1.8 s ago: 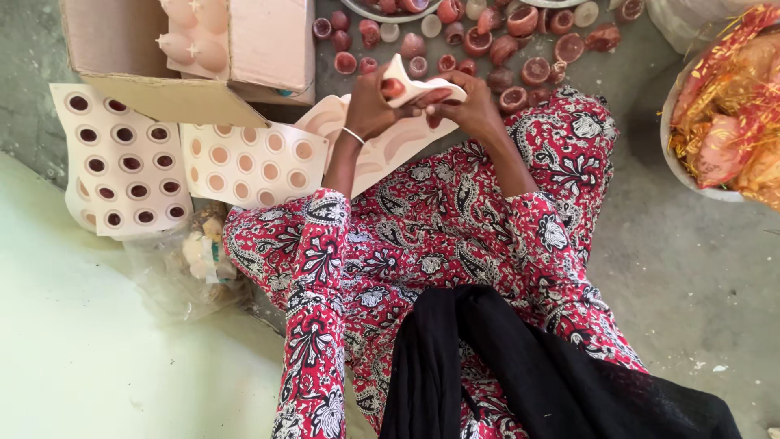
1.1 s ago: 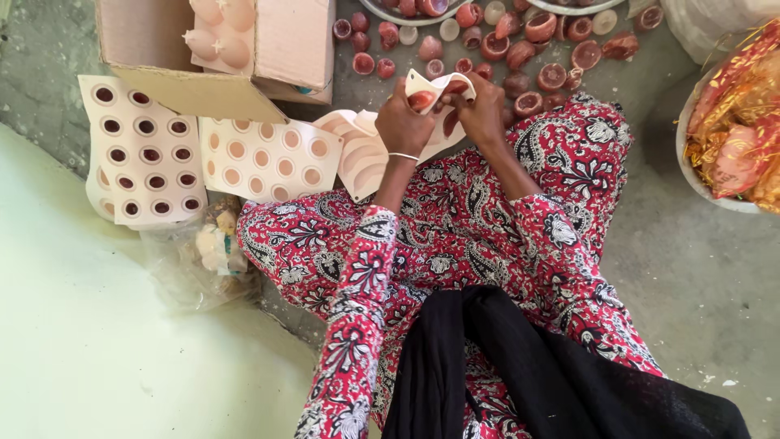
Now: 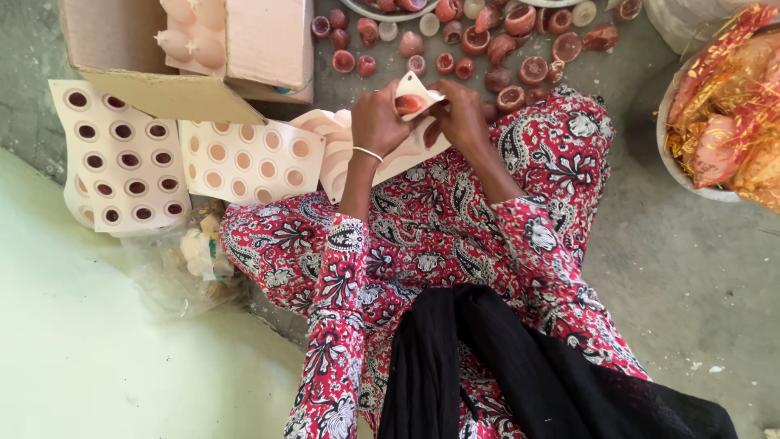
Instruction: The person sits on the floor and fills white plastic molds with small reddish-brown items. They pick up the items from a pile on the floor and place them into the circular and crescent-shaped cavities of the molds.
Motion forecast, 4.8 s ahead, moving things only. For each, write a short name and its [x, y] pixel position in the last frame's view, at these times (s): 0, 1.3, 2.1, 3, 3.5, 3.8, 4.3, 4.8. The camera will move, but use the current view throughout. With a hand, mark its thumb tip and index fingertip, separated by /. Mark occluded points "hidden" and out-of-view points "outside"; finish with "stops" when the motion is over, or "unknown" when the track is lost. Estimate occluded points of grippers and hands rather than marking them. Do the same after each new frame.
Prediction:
white silicone mold with crescent cavities: [384, 140] [391, 109] [422, 92] [427, 89] [421, 97] [433, 112] [433, 111] [413, 116]
left hand: [430, 115]/[407, 92] [351, 146]/[338, 119] [365, 147]/[342, 120] [462, 54]/[452, 19] [462, 55]/[444, 31] [447, 61]/[439, 45] [446, 61]/[438, 39] [335, 146]/[324, 130]
right hand: [431, 104]/[427, 90] [452, 86]/[444, 75] [477, 39]/[502, 22] [479, 36]/[490, 9] [484, 25]/[483, 3] [464, 46]/[480, 18] [470, 47]/[484, 23] [479, 64]/[487, 42]

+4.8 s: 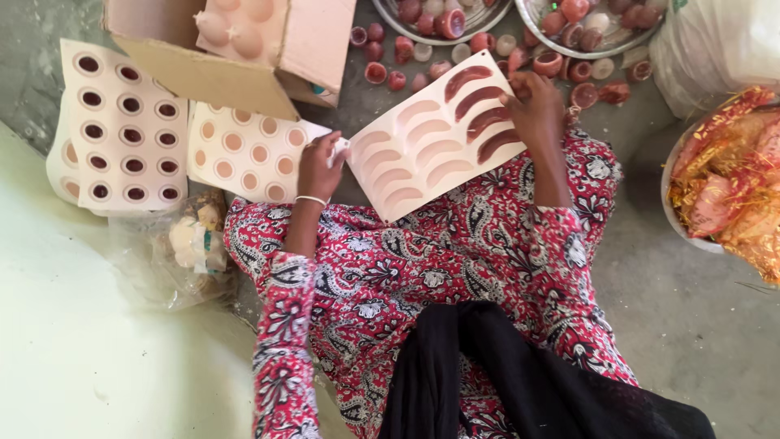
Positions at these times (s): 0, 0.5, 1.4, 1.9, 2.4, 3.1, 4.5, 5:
white silicone mold with crescent cavities: [433, 134] [433, 136] [415, 122] [417, 124] [414, 138] [407, 139] [420, 124] [423, 125]
reddish-brown molded cup piece: hidden hidden hidden hidden hidden hidden [505, 82] [491, 14]
left hand: [351, 152]/[340, 134] [377, 144]/[362, 128] [357, 127]/[341, 103] [366, 139]/[345, 101] [372, 141]/[351, 110] [377, 143]/[354, 110] [376, 145]/[352, 102] [375, 144]/[352, 102]
right hand: [503, 98]/[515, 79] [494, 101]/[511, 83] [486, 91]/[499, 70] [495, 79]/[502, 66] outside unknown

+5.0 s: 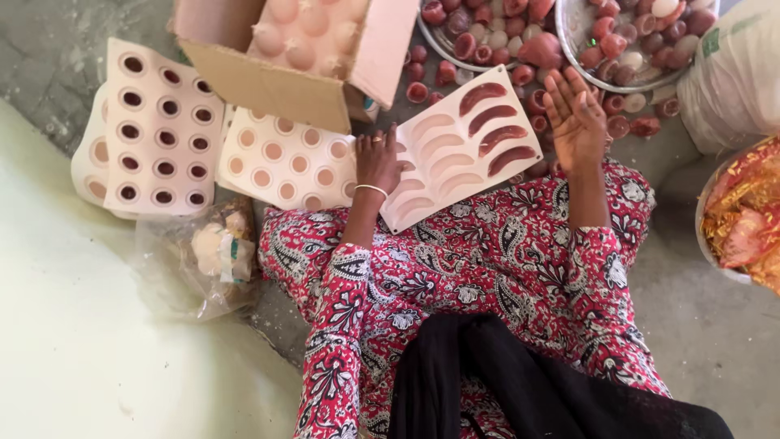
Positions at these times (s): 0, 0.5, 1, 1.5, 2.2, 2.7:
white silicone mold with crescent cavities: [458, 148] [464, 151] [416, 182] [389, 187] [420, 188] [432, 220]
left hand: [409, 163]/[391, 121] [411, 165]/[398, 133] [371, 200]/[359, 166] [340, 202]/[340, 174] [369, 194]/[369, 162] [382, 203]/[381, 188]
right hand: [591, 94]/[580, 73] [682, 119]/[681, 110] [579, 115]/[578, 105] [504, 171]/[491, 149] [523, 133]/[523, 120] [458, 168]/[447, 167]

